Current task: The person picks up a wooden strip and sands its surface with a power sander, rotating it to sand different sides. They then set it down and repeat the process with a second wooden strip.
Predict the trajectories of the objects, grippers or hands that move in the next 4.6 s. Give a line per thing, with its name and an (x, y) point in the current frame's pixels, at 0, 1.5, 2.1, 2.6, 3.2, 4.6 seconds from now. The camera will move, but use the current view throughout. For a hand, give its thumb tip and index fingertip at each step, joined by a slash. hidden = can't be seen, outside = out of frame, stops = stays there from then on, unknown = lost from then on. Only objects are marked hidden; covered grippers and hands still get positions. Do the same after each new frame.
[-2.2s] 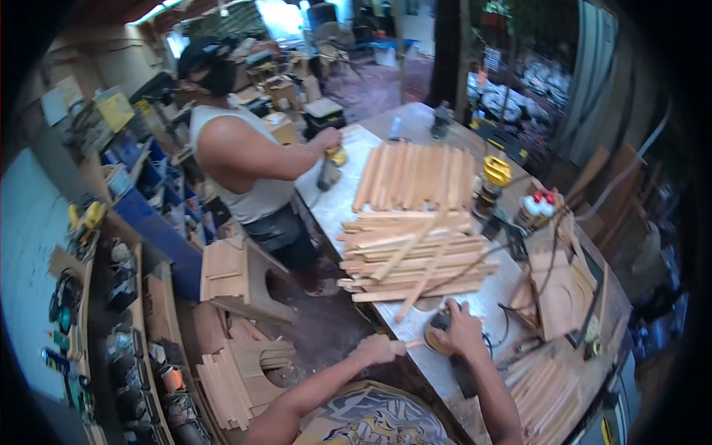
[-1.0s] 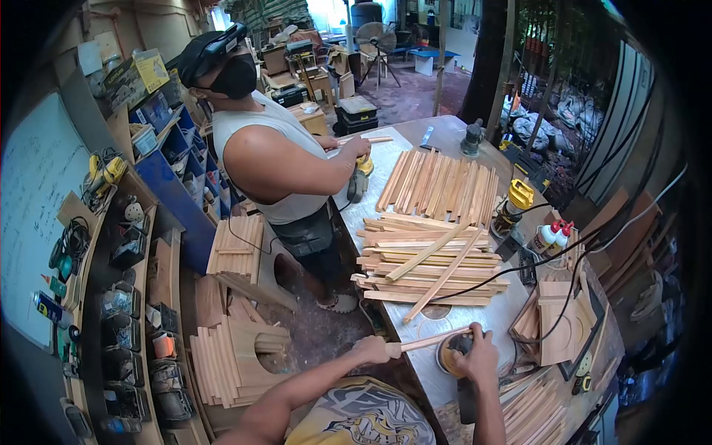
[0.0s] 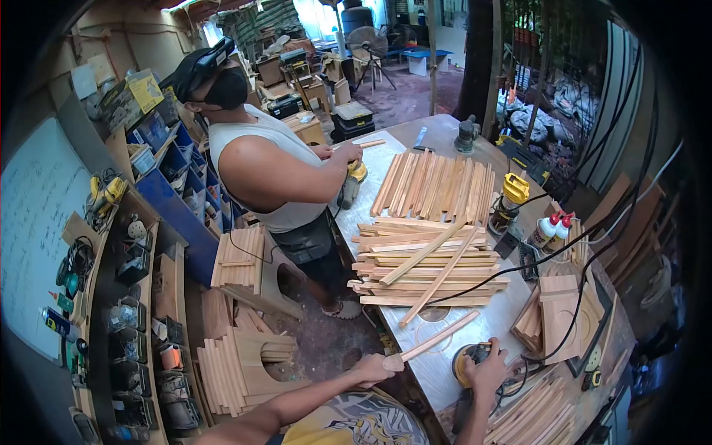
left hand: (393, 372)/(386, 367) (385, 359)/(393, 373) (396, 367)/(395, 377) (402, 366)/(392, 370) stops

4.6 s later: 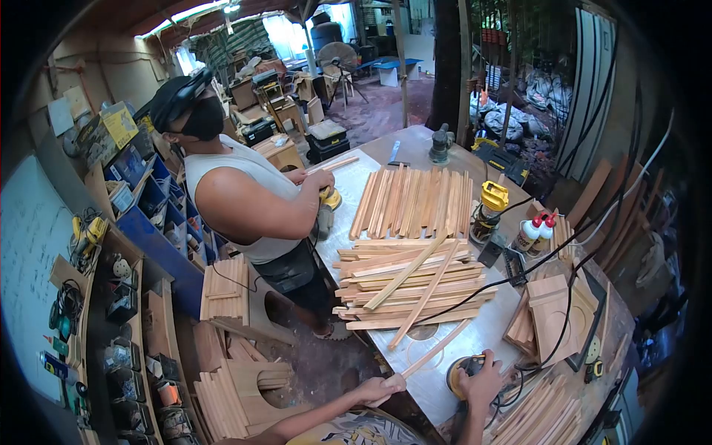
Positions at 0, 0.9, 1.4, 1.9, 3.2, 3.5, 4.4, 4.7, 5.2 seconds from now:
yellow and black orbital sander: (466, 376) (494, 379) (493, 381) (472, 381) (476, 422) (478, 379) (468, 372) stops
grooved wooden strip with wrapped end: (434, 352) (434, 364) (432, 366) (431, 362) (416, 349) (429, 365) (437, 358) stops
left hand: (400, 385)/(386, 389) (412, 407)/(400, 409) (406, 409)/(398, 405) (391, 399)/(384, 389) (356, 232)/(364, 247) (389, 378)/(385, 389) (394, 381)/(390, 378) (399, 386)/(387, 375) (391, 384)/(390, 387)

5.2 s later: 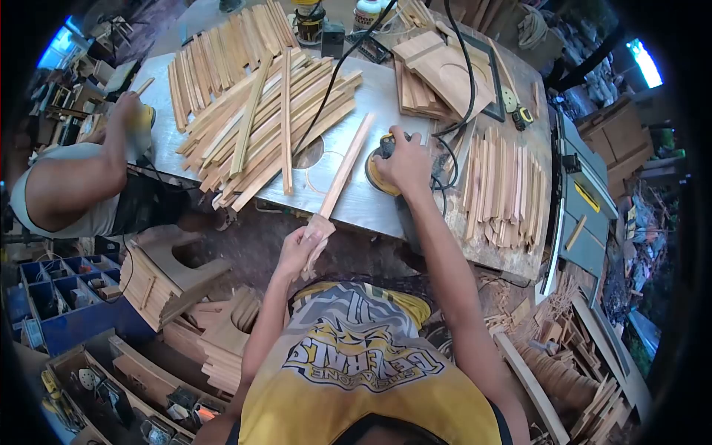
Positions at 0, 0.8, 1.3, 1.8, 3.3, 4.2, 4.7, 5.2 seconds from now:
grooved wooden strip with wrapped end: (344, 174) (326, 100) (365, 122) (379, 139) (345, 110) (382, 136) (363, 141) (412, 177)
left hand: (320, 229)/(323, 233) (305, 255)/(289, 228) (318, 249)/(300, 230) (322, 262)/(311, 244) (291, 251)/(299, 230) (320, 250)/(323, 219) (343, 266)/(316, 224) (343, 264)/(333, 221)
right hand: (381, 154)/(395, 129) (360, 127)/(369, 101) (361, 123)/(350, 133) (378, 132)/(356, 124) (343, 126)/(302, 110) (395, 123)/(357, 126) (376, 131)/(348, 137) (439, 165)/(405, 156)

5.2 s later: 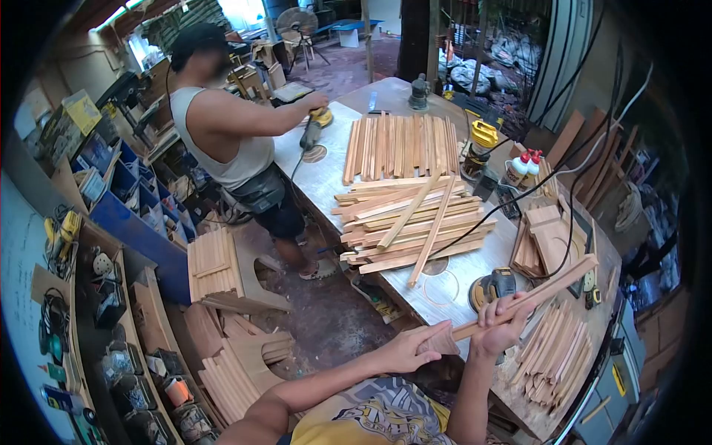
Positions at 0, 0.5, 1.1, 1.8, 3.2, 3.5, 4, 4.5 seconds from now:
grooved wooden strip with wrapped end: (515, 307) (511, 312) (437, 305) (434, 306) (440, 305) (438, 303) (439, 300) (440, 297)
left hand: (436, 350)/(446, 318) (437, 349)/(444, 337) (398, 343)/(389, 338) (384, 304)/(396, 341) (396, 341)/(388, 331) (399, 340)/(391, 329) (400, 334)/(388, 327) (393, 316)/(386, 311)
right hand: (535, 303)/(518, 292) (528, 309)/(512, 299) (486, 290)/(503, 267) (491, 285)/(507, 264) stops

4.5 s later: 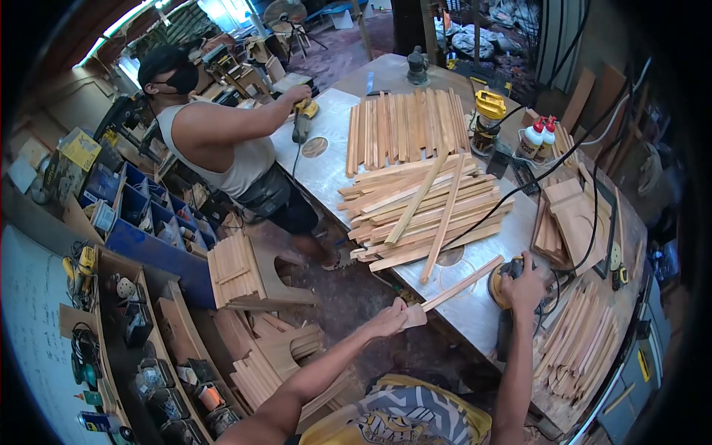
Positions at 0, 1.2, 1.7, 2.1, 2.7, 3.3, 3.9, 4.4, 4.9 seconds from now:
yellow and black orbital sander: (508, 283) (467, 293) (451, 308) (453, 302) (460, 298) (465, 290) (459, 301) (524, 297) (484, 301)
grooved wooden strip with wrapped end: (457, 288) (449, 307) (462, 303) (468, 299) (484, 289) (445, 320) (435, 328) (443, 319) (446, 317)
left hand: (408, 313)/(402, 306) (403, 323)/(399, 317) (409, 320)/(406, 315) (415, 317)/(412, 311) (424, 317)/(419, 312) (413, 332)/(409, 326) (395, 335)/(391, 329) (384, 331)/(378, 326) (392, 324)/(390, 320)
right hand: (508, 275)/(526, 249) (466, 292)/(472, 264) (452, 314)/(452, 292) (455, 313)/(450, 289) (452, 306)/(453, 281) (461, 298)/(463, 276) (454, 313)/(456, 291) (526, 292)/(537, 271) (484, 303)/(491, 281)

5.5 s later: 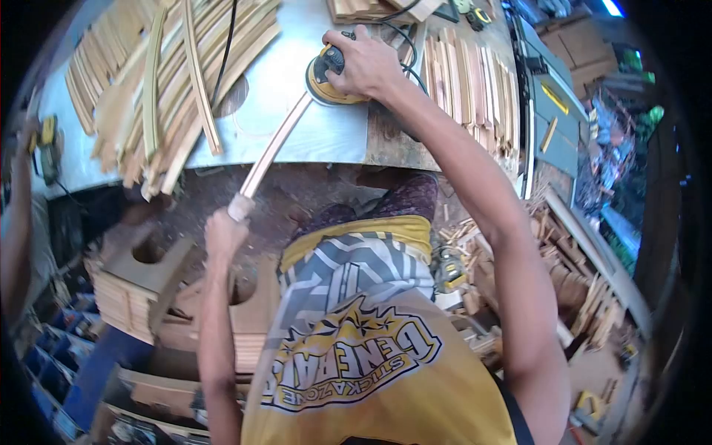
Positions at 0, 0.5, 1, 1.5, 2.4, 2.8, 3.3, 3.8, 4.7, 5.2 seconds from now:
yellow and black orbital sander: (335, 73) (319, 71) (306, 70) (322, 46) (317, 55) (313, 53) (307, 87) (249, 138) (231, 143) (246, 131)
grooved wooden strip with wrapped end: (276, 142) (273, 151) (278, 149) (282, 127) (266, 98) (255, 103) (275, 143) (259, 160) (253, 161) (259, 152)
left hand: (244, 217)/(235, 213) (248, 218)/(238, 218) (262, 205)/(251, 206) (263, 218)/(253, 217) (237, 233)/(224, 236) (233, 220)/(221, 223) (232, 212)/(226, 209) (230, 202)/(225, 197) (235, 193)/(232, 188) (230, 194)/(226, 189)
right hand: (331, 69)/(329, 39) (312, 69)/(313, 38) (301, 69)/(295, 39) (314, 44)/(302, 11) (294, 42)/(293, 11) (305, 50)/(300, 18) (310, 84)/(300, 48) (251, 142)/(229, 123) (233, 143)/(211, 124) (251, 128)/(225, 108)

